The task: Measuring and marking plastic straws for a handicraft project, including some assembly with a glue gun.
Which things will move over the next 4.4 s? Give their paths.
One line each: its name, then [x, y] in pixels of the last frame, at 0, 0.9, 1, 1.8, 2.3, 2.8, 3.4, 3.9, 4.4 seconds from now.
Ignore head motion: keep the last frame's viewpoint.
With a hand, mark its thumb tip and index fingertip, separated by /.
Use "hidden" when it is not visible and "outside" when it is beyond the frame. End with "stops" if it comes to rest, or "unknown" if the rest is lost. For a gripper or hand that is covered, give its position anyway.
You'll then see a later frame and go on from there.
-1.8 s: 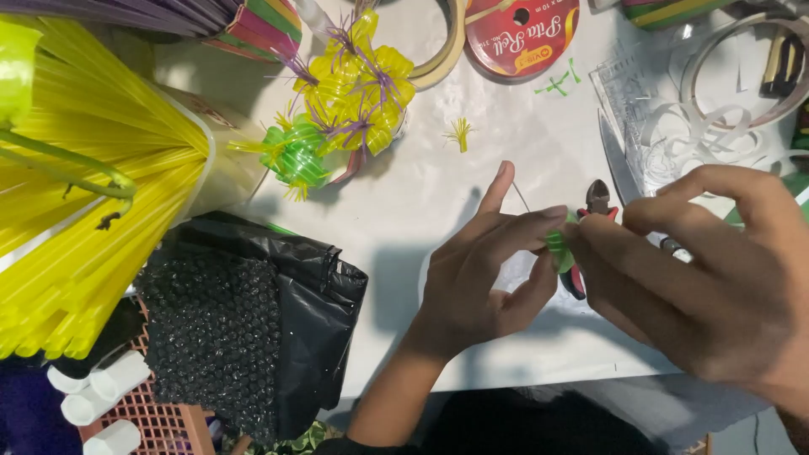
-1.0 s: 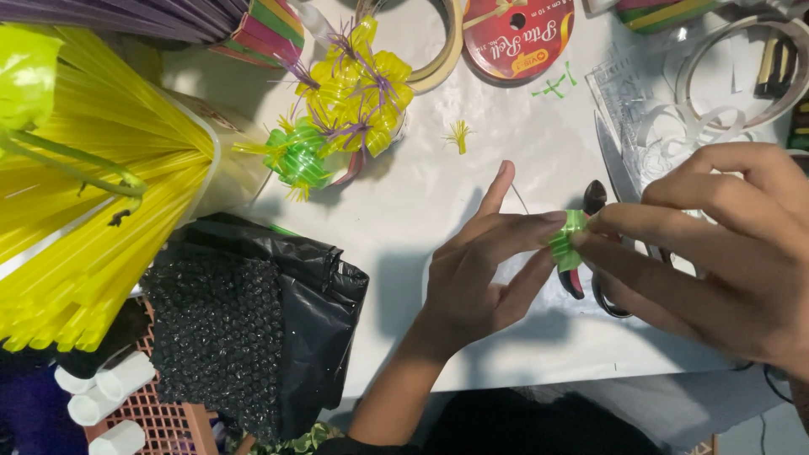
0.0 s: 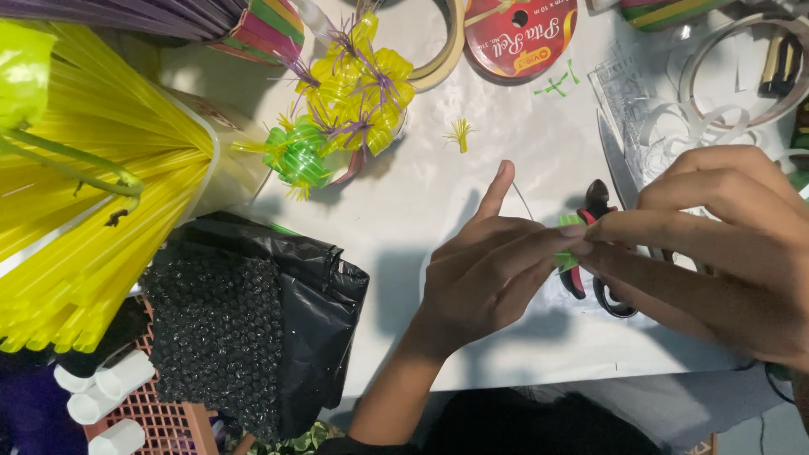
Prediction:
green woven plastic straw flower: [568, 243] [570, 236] [569, 237] [579, 247] [573, 243] [583, 258] [587, 258] [584, 257] [597, 267]
left hand: [558, 249]/[565, 230] [554, 247]/[572, 234] [551, 244]/[565, 235] [557, 253]/[571, 238] [558, 245]/[568, 235] [572, 257]/[578, 241] [572, 258]/[582, 244] [570, 269]/[575, 254] [569, 282]/[587, 270]
right hand: [587, 261]/[578, 239] [596, 262]/[580, 235] [601, 267]/[579, 240] [606, 258]/[584, 239] [602, 259]/[581, 223] [610, 255]/[604, 211] [603, 236]/[608, 246] [608, 258]/[597, 245] [622, 286]/[627, 260]

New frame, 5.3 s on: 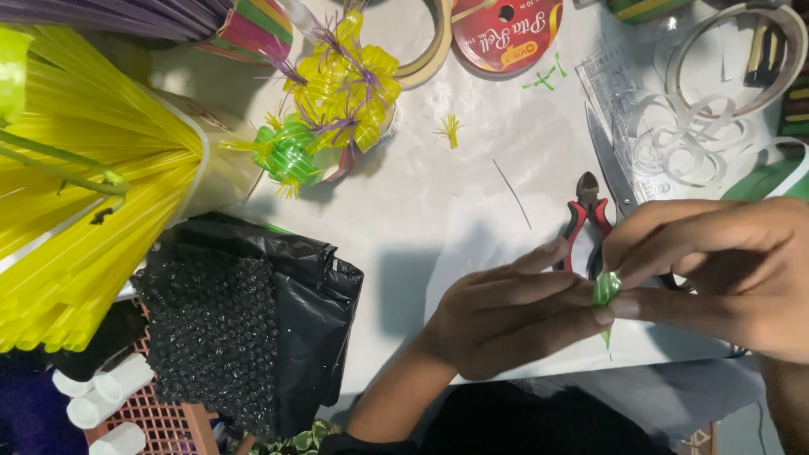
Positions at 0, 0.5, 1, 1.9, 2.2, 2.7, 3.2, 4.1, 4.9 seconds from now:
green woven plastic straw flower: [605, 296] [603, 300] [621, 324] [605, 296] [604, 285] [594, 246] [585, 254] [508, 182] [521, 179]
left hand: [582, 321]/[607, 310] [579, 323]/[606, 317] [592, 347]/[625, 340] [580, 300]/[577, 293] [589, 292]/[581, 280] [567, 261]/[597, 268] [579, 276]/[581, 268] [511, 188]/[475, 177] [506, 186]/[511, 176]
right hand: [611, 306]/[617, 303] [612, 318]/[625, 310] [628, 340]/[641, 329] [666, 348]/[682, 283] [623, 313]/[617, 288] [592, 288]/[595, 251] [600, 266]/[608, 242] [524, 166]/[529, 142] [537, 177]/[536, 161]

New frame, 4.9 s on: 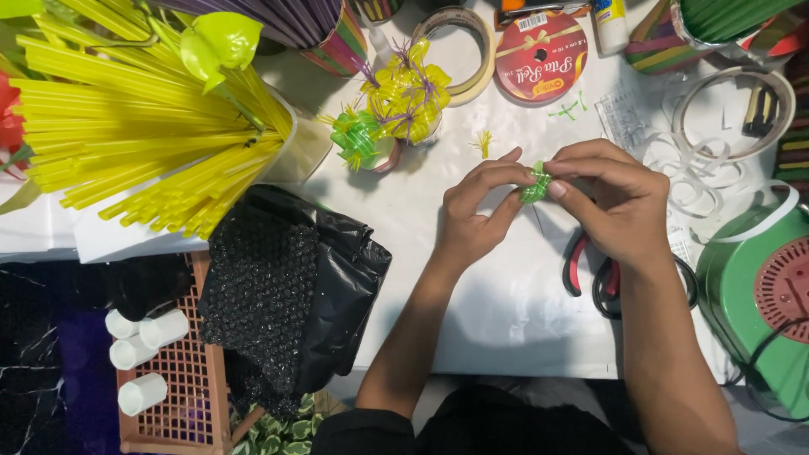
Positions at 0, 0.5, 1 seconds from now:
left hand: [523, 189]/[527, 178] [507, 205]/[527, 178] [527, 186]/[517, 166]

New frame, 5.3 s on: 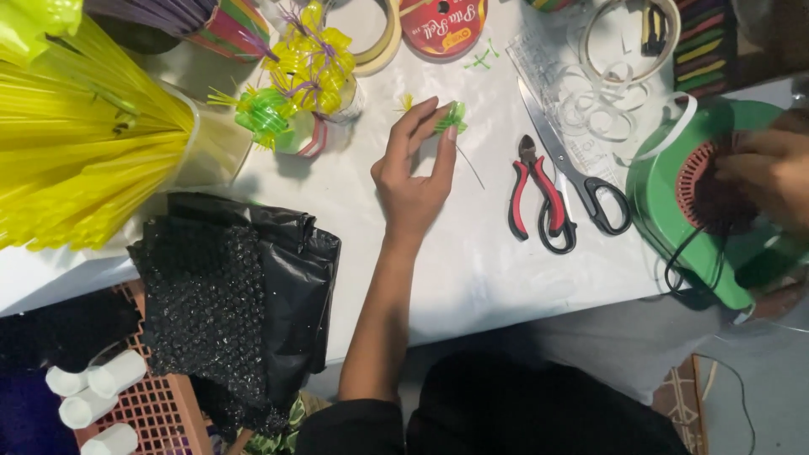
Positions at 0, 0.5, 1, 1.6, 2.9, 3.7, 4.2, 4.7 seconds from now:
green woven plastic straw flower: [451, 120] [462, 119] [447, 108] [466, 109] [466, 116] [470, 122] stops
left hand: [452, 132]/[434, 106] [461, 130]/[445, 98] [447, 119]/[421, 84] [466, 121]/[459, 100] [455, 124]/[456, 118] [461, 131]/[459, 123] [465, 136]/[463, 129] [466, 138]/[468, 130]
right hand: [726, 169]/[714, 161] [728, 180]/[728, 177] [475, 94]/[461, 85] [477, 114]/[475, 105] [474, 124]/[473, 114] [476, 130]/[480, 130] [477, 136]/[482, 135] [478, 137]/[482, 135]

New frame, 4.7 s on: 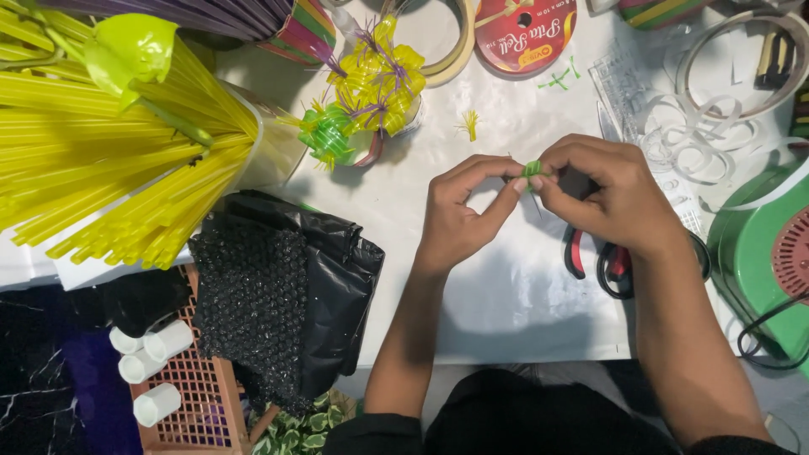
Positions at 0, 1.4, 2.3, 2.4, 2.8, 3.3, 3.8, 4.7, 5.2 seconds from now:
right hand: [535, 181]/[539, 179] [539, 177]/[536, 181] [535, 180]/[536, 180] [537, 179]/[539, 179] [537, 181]/[542, 182] [536, 179]/[545, 186] [543, 168]/[544, 173] [534, 173]/[538, 173] [540, 169]/[538, 161]

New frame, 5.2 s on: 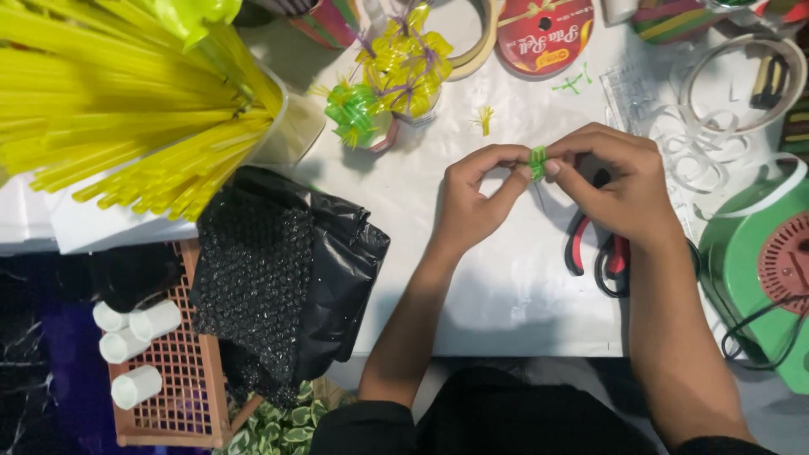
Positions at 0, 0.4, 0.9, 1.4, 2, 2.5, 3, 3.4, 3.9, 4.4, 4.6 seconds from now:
green woven plastic straw flower: [537, 164] [542, 161] [544, 164] [544, 165] [546, 163] [547, 164] [550, 161] [542, 157] [539, 157] [546, 173] [550, 189]
left hand: [526, 168]/[533, 162] [514, 162]/[541, 153] [532, 173]/[538, 163] [528, 172]/[538, 162] [534, 172]/[544, 159] [539, 171]/[547, 164] [535, 168]/[547, 155] [530, 168]/[534, 149] [534, 167]/[543, 148] [541, 175]/[545, 147] [545, 190]/[539, 145]
right hand: [548, 162]/[546, 154] [555, 158]/[559, 147] [556, 160]/[561, 143] [551, 165]/[557, 140] [545, 164]/[549, 137] [548, 172]/[555, 133] [556, 164]/[564, 137] [588, 139]/[579, 131] [554, 152]/[556, 148] [551, 173]/[564, 143] [557, 194]/[553, 166]

